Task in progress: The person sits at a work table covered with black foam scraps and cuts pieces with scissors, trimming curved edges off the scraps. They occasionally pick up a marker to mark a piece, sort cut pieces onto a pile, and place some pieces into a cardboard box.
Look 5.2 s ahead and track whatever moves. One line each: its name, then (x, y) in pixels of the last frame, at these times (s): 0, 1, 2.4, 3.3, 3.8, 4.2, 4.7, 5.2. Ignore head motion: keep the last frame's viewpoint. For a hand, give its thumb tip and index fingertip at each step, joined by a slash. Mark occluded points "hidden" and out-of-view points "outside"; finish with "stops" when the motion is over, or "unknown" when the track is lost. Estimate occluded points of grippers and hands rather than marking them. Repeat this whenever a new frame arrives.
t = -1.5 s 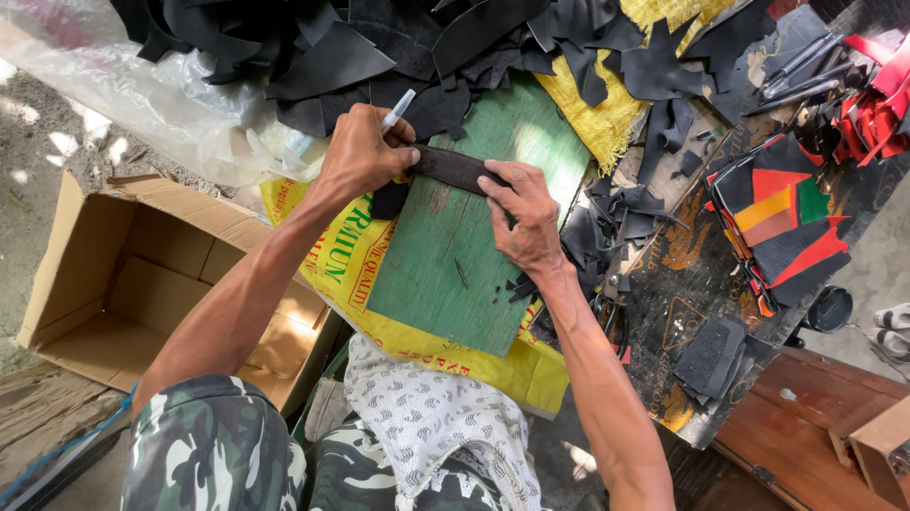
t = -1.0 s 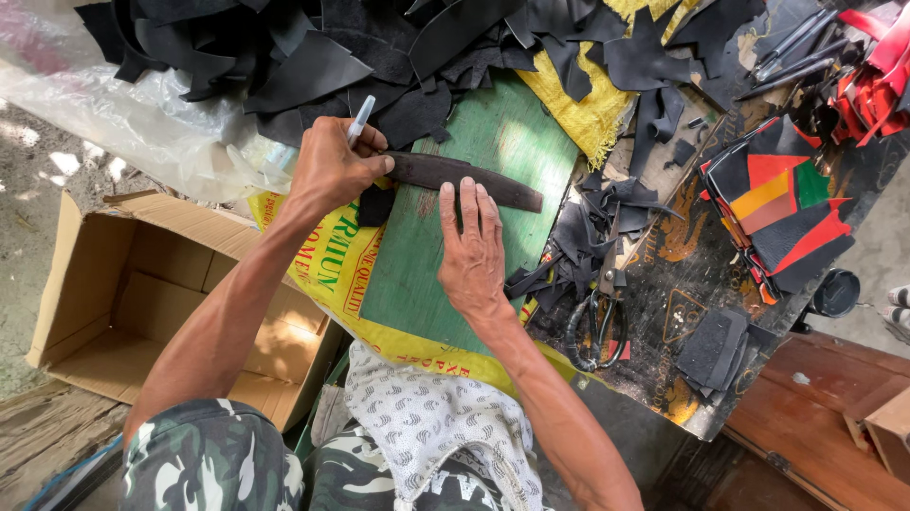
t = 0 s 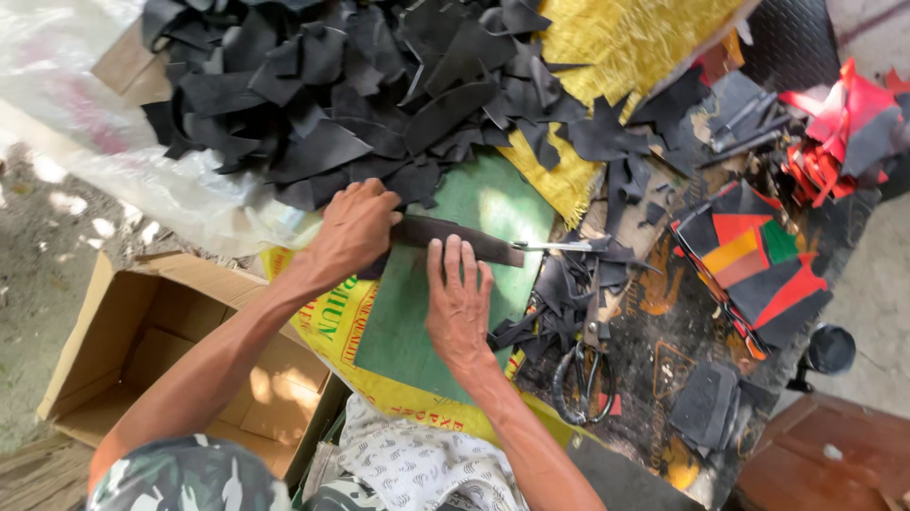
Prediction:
dark brown template strip: (448, 237) (470, 237) (386, 207) (442, 258) stops
leaf-shaped black foam scrap: (449, 115) (449, 115) (487, 124) (461, 247) stops
left hand: (401, 215)/(395, 203) (445, 230)/(440, 206) (346, 205)/(348, 185) (403, 252)/(407, 234) stops
right hand: (446, 292)/(439, 242) (460, 289)/(444, 239) (519, 133)/(523, 120) (531, 274)/(533, 256) (517, 285)/(513, 265) (516, 284)/(511, 265) (520, 281)/(524, 258) (510, 283)/(506, 270)

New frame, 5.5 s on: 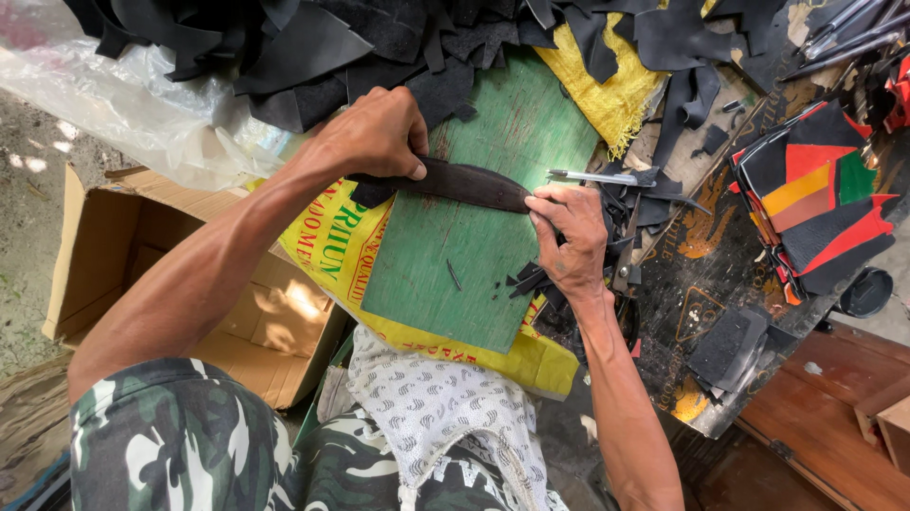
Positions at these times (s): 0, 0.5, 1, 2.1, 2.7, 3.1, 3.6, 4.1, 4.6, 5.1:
dark brown template strip: (452, 180) (451, 186) (446, 199) (437, 179) (348, 72) (369, 67) (354, 71) (378, 108) (363, 166) (369, 140)
leaf-shaped black foam scrap: (476, 170) (479, 176) (476, 189) (469, 171) (411, 36) hidden hidden hidden hidden hidden
left hand: (417, 175)/(418, 148) (415, 176)/(415, 159) (421, 199)/(409, 186) (406, 173)/(406, 153) (309, 91)/(308, 71) (341, 79)/(337, 56) (325, 79)/(325, 58) (352, 114)/(352, 96) (321, 170)/(326, 157) (340, 149)/(342, 132)
right hand: (533, 214)/(531, 201) (526, 215)/(528, 201) (498, 242)/(454, 193) (515, 200)/(520, 145) (510, 26)/(508, 4) outside outside outside (454, 72)/outside outside

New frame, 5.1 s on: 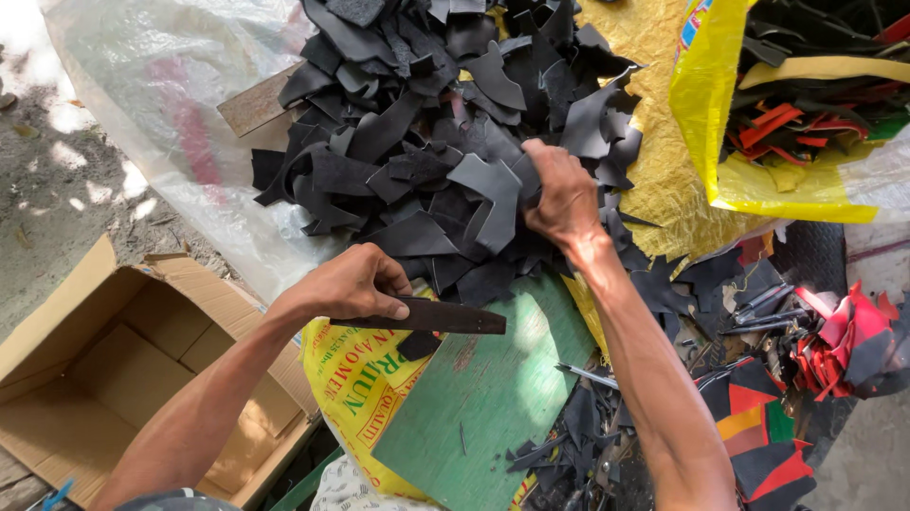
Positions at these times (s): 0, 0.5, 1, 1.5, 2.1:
handful of black foam scraps: (500, 187) (558, 29) (568, 74) stops
long curved black foam scrap: hidden hidden (485, 207) (453, 202) (445, 205)
left hand: (399, 318)/(401, 303) (397, 298)/(399, 284) (391, 301)/(393, 289) (400, 302)/(403, 289) (394, 307)/(394, 293)
right hand: (528, 194)/(523, 135) (596, 40)/outside (503, 215)/(512, 195) (533, 225)/(531, 205) (511, 218)/(512, 198)

